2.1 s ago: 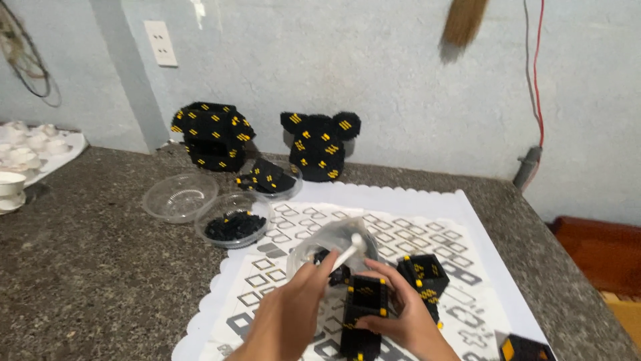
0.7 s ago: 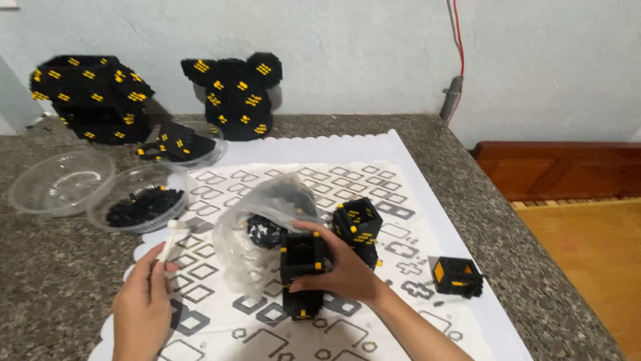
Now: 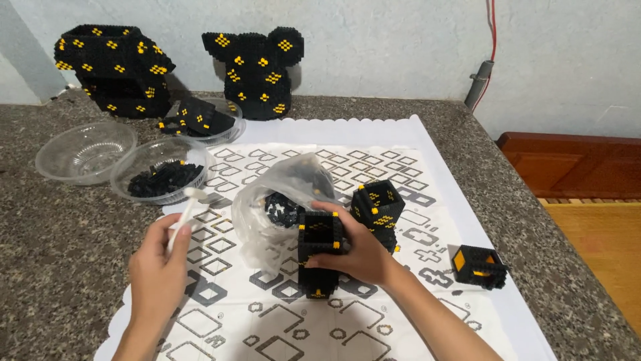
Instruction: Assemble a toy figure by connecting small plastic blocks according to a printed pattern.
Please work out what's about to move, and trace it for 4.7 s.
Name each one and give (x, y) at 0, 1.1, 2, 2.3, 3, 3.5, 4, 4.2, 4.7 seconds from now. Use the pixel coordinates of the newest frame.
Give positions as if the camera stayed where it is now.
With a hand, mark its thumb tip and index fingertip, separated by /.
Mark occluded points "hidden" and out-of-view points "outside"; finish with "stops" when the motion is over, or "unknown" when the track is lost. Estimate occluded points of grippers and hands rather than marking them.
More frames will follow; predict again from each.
small white plastic hammer: (185, 215) (174, 176) (293, 216) (278, 191) (218, 202) (213, 214) (208, 226) (219, 215) (245, 188)
left hand: (185, 229)/(186, 223) (173, 185)/(174, 170) (283, 216)/(308, 202) (266, 204)/(282, 184) (218, 209)/(221, 192) (219, 212)/(222, 184) (300, 218)/(303, 208) (221, 190)/(231, 185) (238, 227)/(259, 186)
right hand: (310, 264)/(311, 207) (307, 266)/(314, 201) (310, 265)/(315, 213) (312, 267)/(313, 210) (311, 263)/(313, 216) (310, 264)/(315, 216) (310, 263)/(327, 201) (312, 261)/(340, 190) (313, 267)/(322, 210)

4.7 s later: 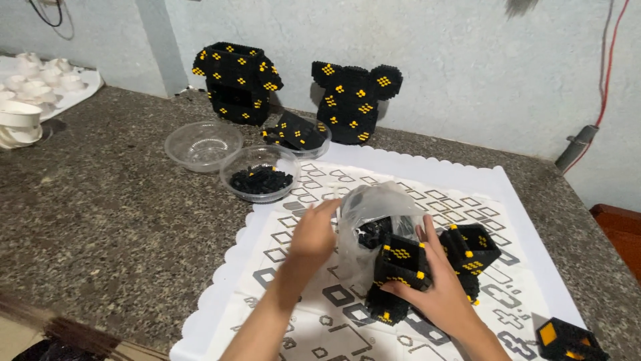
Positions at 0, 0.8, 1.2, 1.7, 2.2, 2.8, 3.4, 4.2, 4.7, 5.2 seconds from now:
small white plastic hammer: (330, 198) (342, 195) stops
left hand: (316, 231)/(340, 198) (373, 227)/(380, 219) (360, 245)/(375, 221) (373, 248)/(375, 240) (371, 227)/(372, 234) (388, 237)/(395, 224) (356, 245)/(376, 232) (379, 255)/(377, 223) (373, 247)/(379, 243) (392, 239)/(396, 233)
right hand: (384, 285)/(401, 234) (385, 293)/(397, 257) (386, 294)/(398, 260) (389, 293)/(399, 260) (387, 294)/(402, 262) (390, 289)/(412, 251) (390, 291)/(398, 265) (391, 294)/(399, 249) (391, 296)/(400, 266) (392, 292)/(409, 262)

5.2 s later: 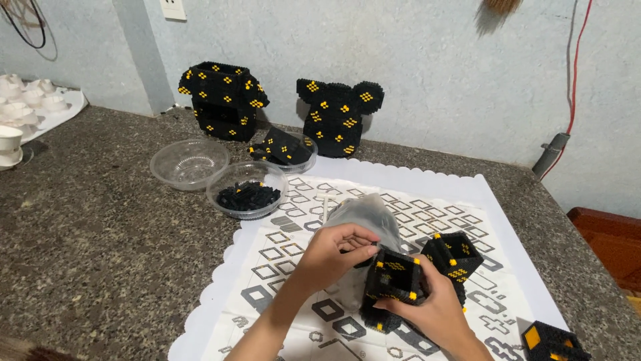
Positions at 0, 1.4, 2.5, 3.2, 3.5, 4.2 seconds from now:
left hand: (375, 250)/(379, 244) (385, 258)/(388, 249) stops
right hand: (377, 302)/(393, 272) (376, 299)/(397, 252) (374, 299)/(395, 250) (374, 299)/(395, 250) (375, 299)/(396, 249) (375, 307)/(393, 256)

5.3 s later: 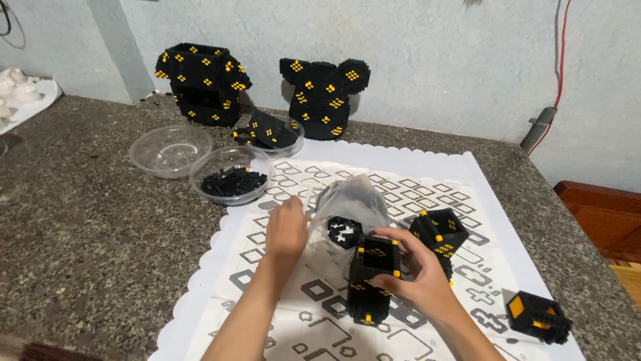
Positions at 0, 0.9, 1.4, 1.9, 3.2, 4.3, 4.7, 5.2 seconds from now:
small white plastic hammer: (312, 201) (350, 228) (335, 210) (340, 211) (335, 246) (320, 222) (280, 228) (272, 242)
left hand: (303, 215)/(299, 214) (320, 258)/(325, 248) (315, 244)/(318, 240) (314, 230)/(318, 244) (300, 260)/(306, 250) (299, 241)/(289, 252) (246, 254)/(257, 245) (248, 254)/(266, 243)
right hand: (372, 279)/(374, 233) (378, 283)/(386, 227) (378, 281)/(382, 230) (373, 281)/(376, 234) (374, 284)/(370, 242) (377, 281)/(378, 240) stops

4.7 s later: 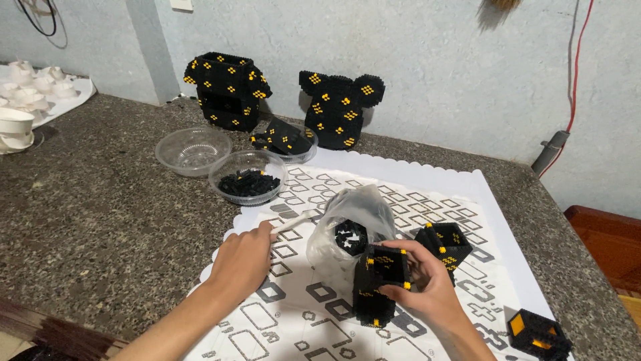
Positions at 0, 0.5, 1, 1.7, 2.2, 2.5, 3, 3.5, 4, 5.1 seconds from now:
small white plastic hammer: (288, 225) (281, 236) (273, 249) stops
small black block: hidden hidden hidden hidden hidden hidden (363, 233) (367, 230) (372, 227) (394, 245)
left hand: (255, 247)/(265, 240) (257, 248)/(275, 238) (352, 244)/(359, 244) (346, 232)/(357, 233) (364, 236)/(383, 232) (351, 241)/(360, 249) (354, 231)/(364, 233) (370, 229)/(379, 223) (369, 229)/(378, 223) (383, 240)/(392, 242)
right hand: (379, 288)/(383, 245) (380, 288)/(384, 245) (383, 281)/(387, 245) (386, 279)/(393, 240) (389, 278)/(399, 236) (389, 278)/(397, 231) (406, 278)/(399, 235) (392, 302)/(390, 247) (384, 293)/(397, 243) (374, 304)/(389, 244)

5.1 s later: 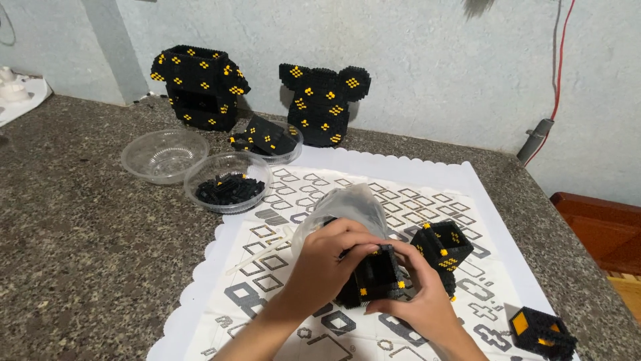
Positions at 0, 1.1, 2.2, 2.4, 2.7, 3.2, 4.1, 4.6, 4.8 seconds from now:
left hand: (372, 243)/(382, 244) (371, 244)/(386, 244) (372, 250)/(384, 239) (371, 248)/(385, 242) (375, 250)/(385, 244) (377, 253)/(385, 246) (375, 263)/(388, 246) (383, 264)/(394, 249) (380, 260)/(391, 249)
right hand: (366, 308)/(378, 245) (364, 305)/(380, 245) (363, 302)/(376, 245) (362, 300)/(376, 246) (360, 302)/(373, 246) (359, 304)/(374, 248) (362, 308)/(384, 251) (367, 306)/(395, 253) (362, 308)/(393, 244)

